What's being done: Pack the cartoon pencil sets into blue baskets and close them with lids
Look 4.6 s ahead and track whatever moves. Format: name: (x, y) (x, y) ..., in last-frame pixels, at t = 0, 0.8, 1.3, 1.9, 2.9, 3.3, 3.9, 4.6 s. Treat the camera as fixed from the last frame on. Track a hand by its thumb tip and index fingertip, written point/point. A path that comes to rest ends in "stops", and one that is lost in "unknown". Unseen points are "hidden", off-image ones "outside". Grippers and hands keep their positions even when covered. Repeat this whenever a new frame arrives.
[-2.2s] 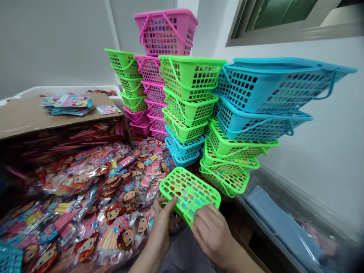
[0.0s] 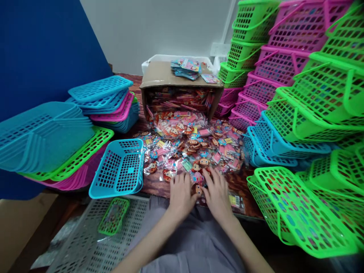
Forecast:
bunch of cartoon pencil sets: (198, 184) (189, 188) (186, 192) (191, 189) (184, 191) (187, 191) (182, 185) (179, 189)
left hand: (197, 191)/(191, 177) (177, 184)/(184, 179) (178, 190)/(181, 179) (179, 189)/(187, 176) (184, 184)/(186, 184) (177, 194)/(184, 186) (173, 191)/(172, 169) (168, 195)/(171, 182)
right hand: (205, 184)/(203, 169) (199, 185)/(192, 176) (201, 192)/(200, 173) (203, 190)/(204, 175) (190, 191)/(196, 191) (190, 203)/(196, 177) (195, 191)/(189, 183) (192, 198)/(185, 176)

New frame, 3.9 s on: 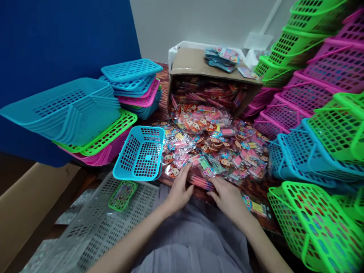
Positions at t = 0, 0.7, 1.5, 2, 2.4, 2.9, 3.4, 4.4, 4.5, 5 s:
bunch of cartoon pencil sets: (201, 183) (198, 186) (200, 186) (200, 185) (198, 185) (206, 195) (212, 197) (197, 190) stops
yellow cartoon pencil set: (255, 206) (255, 206) (255, 206) (255, 206) (255, 206) (243, 201) hidden hidden hidden hidden
green cartoon pencil set: (206, 166) (206, 166) (206, 166) (206, 166) (206, 166) (206, 166) (206, 166) (216, 177) (228, 176) (201, 174)
left hand: (190, 186)/(192, 164) (186, 190)/(191, 177) (190, 186)/(194, 180) (190, 187)/(194, 182) (189, 189)/(192, 180) (193, 184)/(198, 186) (204, 207)/(206, 195) (185, 187)/(195, 184) (186, 186)/(193, 183) (185, 187)/(196, 179)
right hand: (212, 191)/(207, 181) (207, 197)/(204, 174) (207, 197)/(205, 172) (207, 196)/(204, 173) (206, 196)/(202, 172) (254, 209)/(247, 195) (216, 194)/(207, 187) (223, 188)/(224, 187) (233, 184)/(231, 181) (213, 177)/(206, 176)

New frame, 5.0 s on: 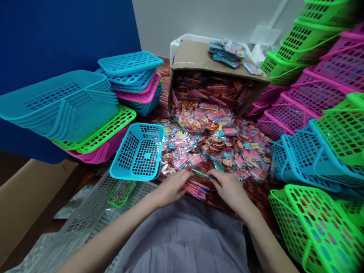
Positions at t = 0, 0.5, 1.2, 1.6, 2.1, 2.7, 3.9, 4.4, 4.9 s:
bunch of cartoon pencil sets: (197, 190) (200, 197) (202, 206) (205, 223) (181, 204) (201, 209) (200, 203) (205, 203) (203, 202)
pink cartoon pencil set: (195, 160) (195, 160) hidden hidden (200, 166) (197, 171) hidden hidden hidden
pink cartoon pencil set: hidden hidden hidden hidden hidden hidden (206, 167) (198, 165) (197, 174)
left hand: (184, 188)/(195, 179) (185, 184)/(201, 172) (186, 199)/(196, 196) (189, 221)/(196, 215) (167, 204)/(175, 202) (188, 198)/(197, 195) (186, 197)/(195, 191) (191, 196)/(198, 192) (190, 195)/(200, 187)
right hand: (213, 178)/(206, 177) (204, 186)/(202, 190) (189, 164)/(188, 168) (163, 154)/(163, 147) (207, 169)/(203, 166) (203, 178)/(201, 187) (217, 170)/(212, 169) (195, 170)/(192, 160) (191, 177)/(189, 170)

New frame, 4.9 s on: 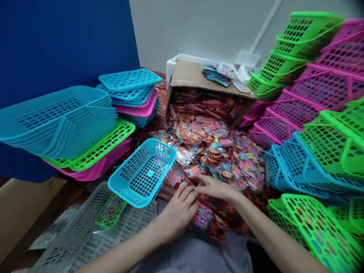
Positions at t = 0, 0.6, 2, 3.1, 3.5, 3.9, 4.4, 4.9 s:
bunch of cartoon pencil sets: (206, 218) (205, 217) (199, 211) (193, 208) stops
yellow cartoon pencil set: hidden hidden hidden (231, 203) (231, 206) (213, 191) (219, 199) (226, 200)
left hand: (193, 210)/(202, 201) (191, 213)/(206, 201) (185, 210)/(193, 197) (176, 203)/(189, 197) (175, 205)/(189, 195) (175, 205)/(189, 195) (177, 205)/(189, 195) (178, 202)/(193, 195)
right hand: (193, 190)/(190, 183) (178, 175)/(182, 174) (187, 155)/(186, 151) (237, 219)/(232, 215) (243, 213)/(239, 203) (227, 201)/(220, 187) (232, 204)/(223, 195) (234, 211)/(228, 194)

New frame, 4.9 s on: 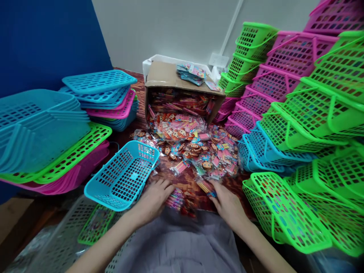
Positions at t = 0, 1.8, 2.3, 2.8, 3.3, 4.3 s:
bunch of cartoon pencil sets: (179, 201) (187, 194) (187, 203) (188, 203) (188, 200) (188, 198)
yellow cartoon pencil set: (206, 188) (191, 184) (189, 187) hidden hidden hidden
left hand: (162, 199)/(176, 190) (171, 190)/(181, 186) (166, 201)/(183, 189) (169, 198)/(185, 187) (172, 199)/(185, 186) (173, 198)/(187, 179)
right hand: (214, 196)/(208, 183) (210, 188)/(199, 181) (201, 192)/(195, 189) (197, 194)/(192, 193) (189, 167)/(181, 163) (199, 156)/(190, 145)

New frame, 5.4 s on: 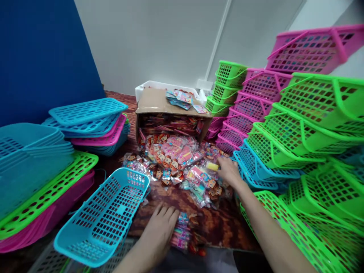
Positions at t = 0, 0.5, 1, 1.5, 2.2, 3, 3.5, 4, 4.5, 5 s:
yellow cartoon pencil set: (212, 166) (214, 164) (212, 174) (207, 179) (180, 200) (186, 207) (186, 207) hidden hidden hidden
pink cartoon pencil set: hidden hidden hidden hidden (201, 176) (201, 177) (204, 178) (183, 194) (181, 198) (180, 198)
right hand: (215, 170)/(216, 166) (212, 168)/(215, 164) (213, 178)/(215, 170) (206, 182)/(203, 173) (183, 202)/(180, 197) (203, 181)/(208, 171) (204, 182)/(200, 172) (184, 200)/(181, 186) (190, 203)/(183, 189) (183, 208)/(179, 195)

